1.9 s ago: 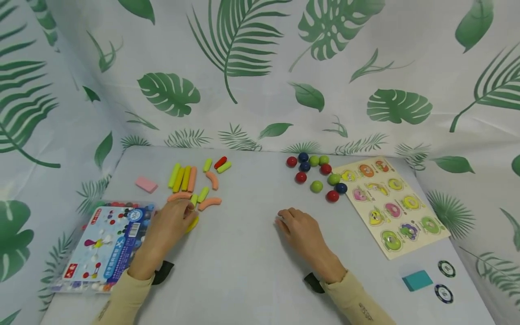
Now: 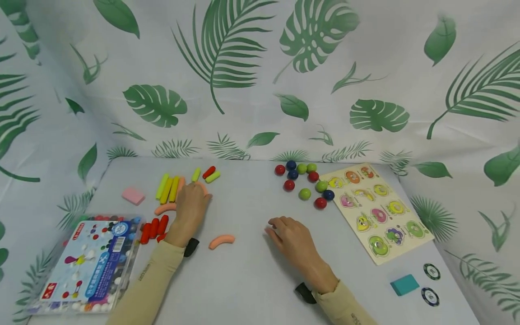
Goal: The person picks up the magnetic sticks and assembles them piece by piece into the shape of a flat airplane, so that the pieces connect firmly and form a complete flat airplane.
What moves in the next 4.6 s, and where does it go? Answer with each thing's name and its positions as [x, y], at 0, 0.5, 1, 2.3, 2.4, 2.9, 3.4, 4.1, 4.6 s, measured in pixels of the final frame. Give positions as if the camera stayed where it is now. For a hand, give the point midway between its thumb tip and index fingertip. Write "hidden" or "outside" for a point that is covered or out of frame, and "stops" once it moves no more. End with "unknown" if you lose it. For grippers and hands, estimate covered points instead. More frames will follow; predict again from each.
peach curved magnetic stick: [204, 188] [224, 199] [235, 210] [242, 198] [242, 198] [244, 198] [244, 214] [233, 219] [233, 217]
short lime magnetic stick: [196, 174] [214, 186] [227, 194] [196, 196] stops
left hand: [216, 198] [231, 211] [239, 212] [231, 228] [232, 236] [230, 236] [226, 233] [227, 235] [229, 238]
right hand: [276, 228] [277, 228] [276, 229] [270, 213] [267, 207] [258, 201] [258, 215] [248, 219] [247, 218]

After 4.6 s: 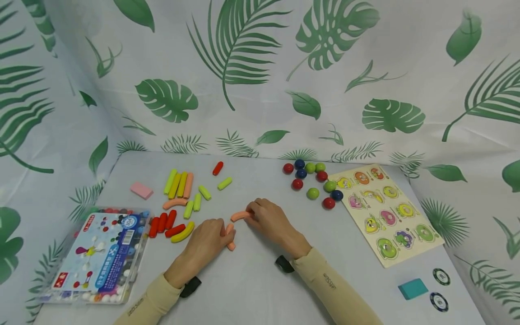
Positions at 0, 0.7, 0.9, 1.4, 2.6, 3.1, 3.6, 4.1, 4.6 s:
peach curved magnetic stick: [229, 237] [229, 237] [229, 237] [229, 238] [227, 242] [224, 245] stops
peach curved magnetic stick: [241, 215] [254, 209] [254, 209] [247, 217] [234, 222] [232, 220] stops
short lime magnetic stick: [224, 183] [224, 183] [224, 183] [224, 183] [224, 183] [224, 183] [224, 183] [223, 184] [238, 188]
left hand: [236, 235] [236, 236] [236, 235] [236, 235] [236, 230] [235, 227] [230, 227] stops
right hand: [255, 216] [264, 209] [264, 210] [254, 218] [242, 221] [247, 215] [251, 187] [233, 183] [249, 189]

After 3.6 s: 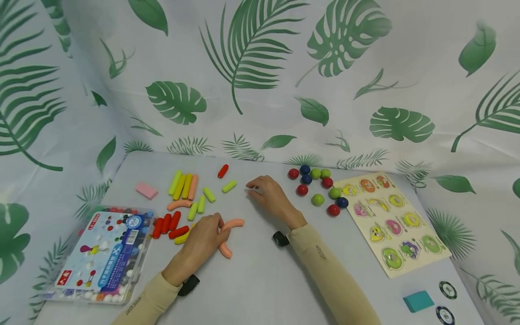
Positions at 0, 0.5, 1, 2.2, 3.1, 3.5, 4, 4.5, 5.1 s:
short lime magnetic stick: [229, 186] [228, 187] [243, 191] [251, 222] [259, 214] [261, 214] [258, 220] [253, 221] [252, 221]
right hand: [256, 190] [238, 186] [253, 193] [262, 223] [268, 216] [268, 215] [265, 221] [260, 224] [258, 223]

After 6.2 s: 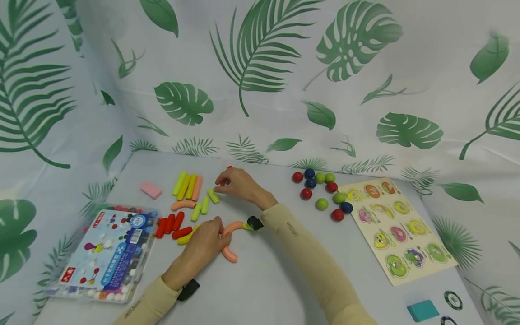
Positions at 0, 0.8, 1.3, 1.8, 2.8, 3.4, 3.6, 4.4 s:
short lime magnetic stick: [213, 196] [222, 191] [261, 198] [274, 225] [251, 259] stops
left hand: [235, 235] [235, 235] [236, 231] [243, 256] [245, 257] [245, 259] [245, 260] [251, 236]
right hand: [225, 188] [233, 193] [269, 201] [281, 229] [259, 262] [260, 261] [274, 247] [345, 210]

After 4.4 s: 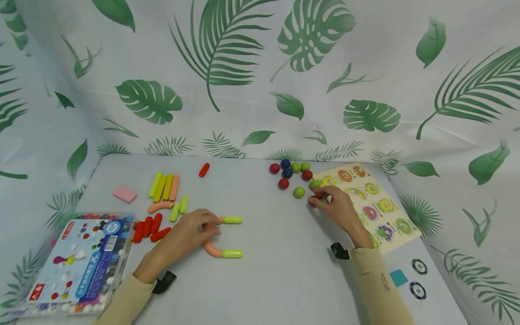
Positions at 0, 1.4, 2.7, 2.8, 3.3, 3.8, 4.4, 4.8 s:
red magnetic ball: [314, 201] [259, 215] [247, 219] stops
green magnetic ball: [299, 192] [299, 192] [299, 192] [299, 192] [299, 192] [297, 195] [277, 221] [258, 245]
left hand: [230, 230] [237, 221] [237, 221] [237, 221] [234, 228] [241, 253] stops
right hand: [320, 197] [267, 215] [283, 196] [291, 192] [305, 189] [303, 194] [284, 221] [265, 245]

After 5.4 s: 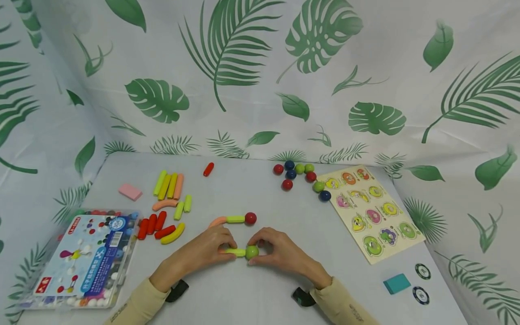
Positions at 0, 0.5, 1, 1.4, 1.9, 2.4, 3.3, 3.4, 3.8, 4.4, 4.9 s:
short lime magnetic stick: [188, 203] [188, 203] [188, 203] [187, 202] [199, 201] [223, 203] [221, 205] [221, 205] [220, 205] [247, 198] [249, 203]
left hand: [245, 254] [244, 254] [219, 220] [202, 201] [212, 200] [234, 203] [231, 223] [230, 223] [228, 225] [232, 224] [246, 226]
right hand: [258, 253] [257, 254] [258, 255] [259, 252] [264, 248] [271, 234] [233, 191] [229, 194] [228, 203] [254, 199] [255, 201]

